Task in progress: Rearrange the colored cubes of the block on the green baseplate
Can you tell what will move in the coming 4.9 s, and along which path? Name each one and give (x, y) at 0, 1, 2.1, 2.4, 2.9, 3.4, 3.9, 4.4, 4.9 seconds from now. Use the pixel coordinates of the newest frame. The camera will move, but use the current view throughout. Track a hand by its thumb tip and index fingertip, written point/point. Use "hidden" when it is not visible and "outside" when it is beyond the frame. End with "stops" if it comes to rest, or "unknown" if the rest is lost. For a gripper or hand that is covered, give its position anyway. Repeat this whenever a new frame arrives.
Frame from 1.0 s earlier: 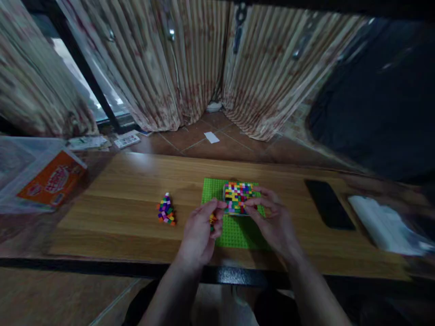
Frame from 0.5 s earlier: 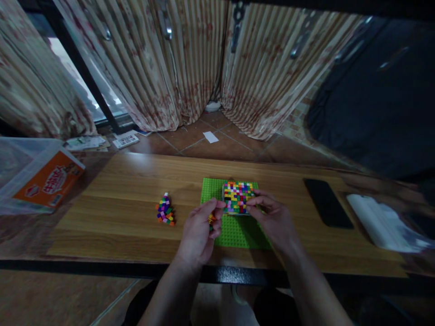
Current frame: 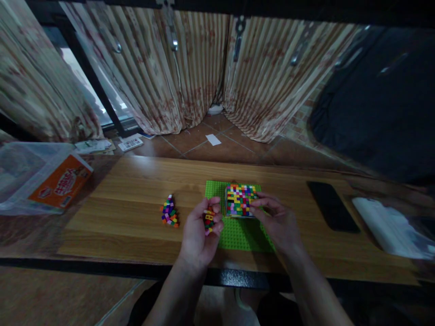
handful of small colored cubes: (209, 219) (215, 218) hidden hidden (215, 222) stops
small orange cube: hidden hidden (233, 213) (240, 210) (258, 198) (243, 207) stops
left hand: (209, 201)/(219, 200) (206, 197)/(221, 194) (235, 207)/(229, 217) (234, 210)/(228, 216) (227, 207)/(223, 212) stops
right hand: (251, 206)/(251, 206) (221, 225)/(217, 225) (233, 216)/(227, 214) (240, 213)/(238, 210) (260, 203)/(257, 198) (246, 209)/(243, 208) (248, 208)/(246, 208) (246, 204)/(248, 204) (248, 203)/(247, 205)

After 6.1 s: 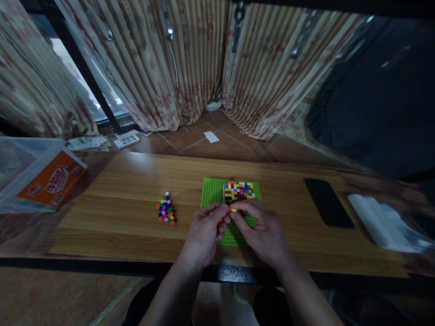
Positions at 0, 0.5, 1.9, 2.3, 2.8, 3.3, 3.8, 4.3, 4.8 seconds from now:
handful of small colored cubes: hidden hidden (211, 216) (206, 212) (210, 214) (220, 218) (214, 218) (208, 217) (210, 215)
small yellow cube: (234, 210) (251, 199) hidden hidden hidden hidden hidden hidden hidden
small pink cube: hidden hidden hidden hidden (221, 211) (230, 207) (234, 205) (245, 199) (235, 205)
left hand: (233, 207)/(229, 215) (230, 205)/(230, 209) (217, 200)/(222, 203) (204, 197)/(208, 193) (209, 196)/(216, 191) (228, 200)/(227, 212) (224, 200)/(222, 209) (219, 197)/(218, 205) (219, 199)/(219, 205)
right hand: (233, 213)/(228, 213) (251, 202)/(249, 198) (240, 205)/(239, 208) (251, 202)/(251, 200) (223, 216)/(215, 205) (231, 210)/(225, 206) (234, 209)/(232, 205) (248, 201)/(243, 198) (238, 204)/(236, 205)

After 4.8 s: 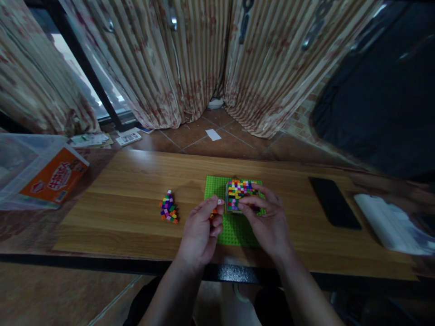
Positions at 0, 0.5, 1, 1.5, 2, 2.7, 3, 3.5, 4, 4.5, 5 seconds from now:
handful of small colored cubes: (213, 214) (213, 215) (215, 214) (219, 219) (222, 222) (218, 218) (218, 218) (219, 218) (220, 217) (216, 218) hidden
small white cube: (220, 202) (220, 202) (221, 203) (225, 204) (230, 208) (234, 202) hidden hidden hidden hidden hidden
left hand: (223, 198)/(222, 205) (224, 199)/(222, 205) (225, 200)/(225, 205) (230, 199)/(229, 209) (232, 198)/(232, 215) (226, 202)/(231, 204) (234, 203)/(236, 214) (235, 203)/(236, 215) (224, 200)/(231, 202) (220, 199)/(226, 204) (225, 196)/(226, 210)
right hand: (241, 203)/(239, 204) (241, 202)/(240, 205) (251, 198)/(249, 200) (239, 210)/(233, 206) (234, 211)/(229, 208) (239, 206)/(236, 207) (239, 204)/(235, 204) (241, 200)/(239, 199) (239, 200)/(238, 204) (224, 215)/(219, 210) (231, 210)/(228, 206)

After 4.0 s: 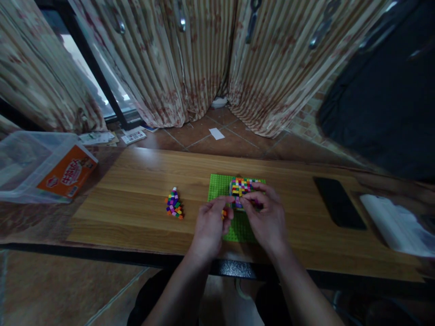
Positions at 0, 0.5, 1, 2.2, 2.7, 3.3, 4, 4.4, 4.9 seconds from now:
small orange cube: hidden hidden (234, 203) (251, 191) hidden hidden hidden hidden hidden
small yellow cube: hidden hidden (229, 204) (226, 200) (227, 201) (227, 200) (232, 201) (237, 197) hidden
left hand: (228, 197)/(235, 199) (224, 196)/(231, 201) (230, 193)/(230, 206) (229, 196)/(227, 205) (229, 196)/(228, 204) (229, 198)/(228, 206) (237, 197)/(229, 210) (234, 198)/(229, 208) (228, 197)/(227, 202)
right hand: (243, 197)/(242, 201) (228, 211)/(224, 206) (235, 206)/(232, 203) (254, 196)/(248, 189) (239, 203)/(233, 200) (241, 201)/(237, 202) (236, 204)/(229, 200) (239, 201)/(235, 198) (240, 202)/(235, 198)

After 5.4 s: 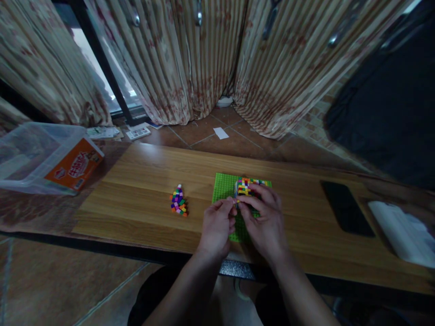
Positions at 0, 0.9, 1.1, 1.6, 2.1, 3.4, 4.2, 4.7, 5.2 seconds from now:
right hand: (243, 202)/(237, 199) (243, 197)/(243, 196) (243, 197)/(241, 198) (241, 204)/(236, 198) (239, 207)/(235, 201) (243, 204)/(241, 206) (244, 204)/(238, 207) (247, 203)/(242, 201) (238, 211)/(233, 203)

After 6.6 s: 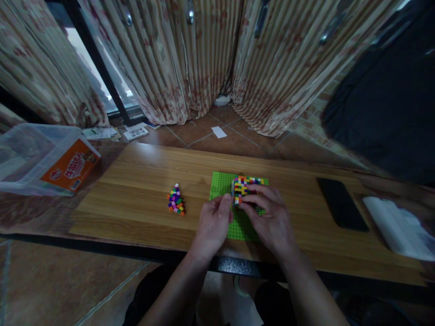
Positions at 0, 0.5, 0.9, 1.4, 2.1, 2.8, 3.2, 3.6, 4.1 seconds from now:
short yellow brick: hidden hidden hidden (219, 200) (239, 197) (243, 202) (252, 199) (248, 202) (246, 202)
small green cube: hidden hidden hidden hidden (235, 198) (236, 197) (223, 192) stops
left hand: (231, 195)/(234, 212) (231, 194)/(233, 214) (216, 187)/(226, 193) (202, 183)/(222, 183) (235, 194)/(235, 198) (239, 192)/(235, 203) (228, 189)/(222, 199) stops
right hand: (242, 202)/(240, 203) (242, 203)/(241, 207) (244, 202)/(243, 202) (232, 209)/(228, 201) (239, 201)/(238, 200) (242, 203)/(241, 200) (253, 203)/(248, 198) (251, 205)/(248, 203) (248, 204)/(247, 203)

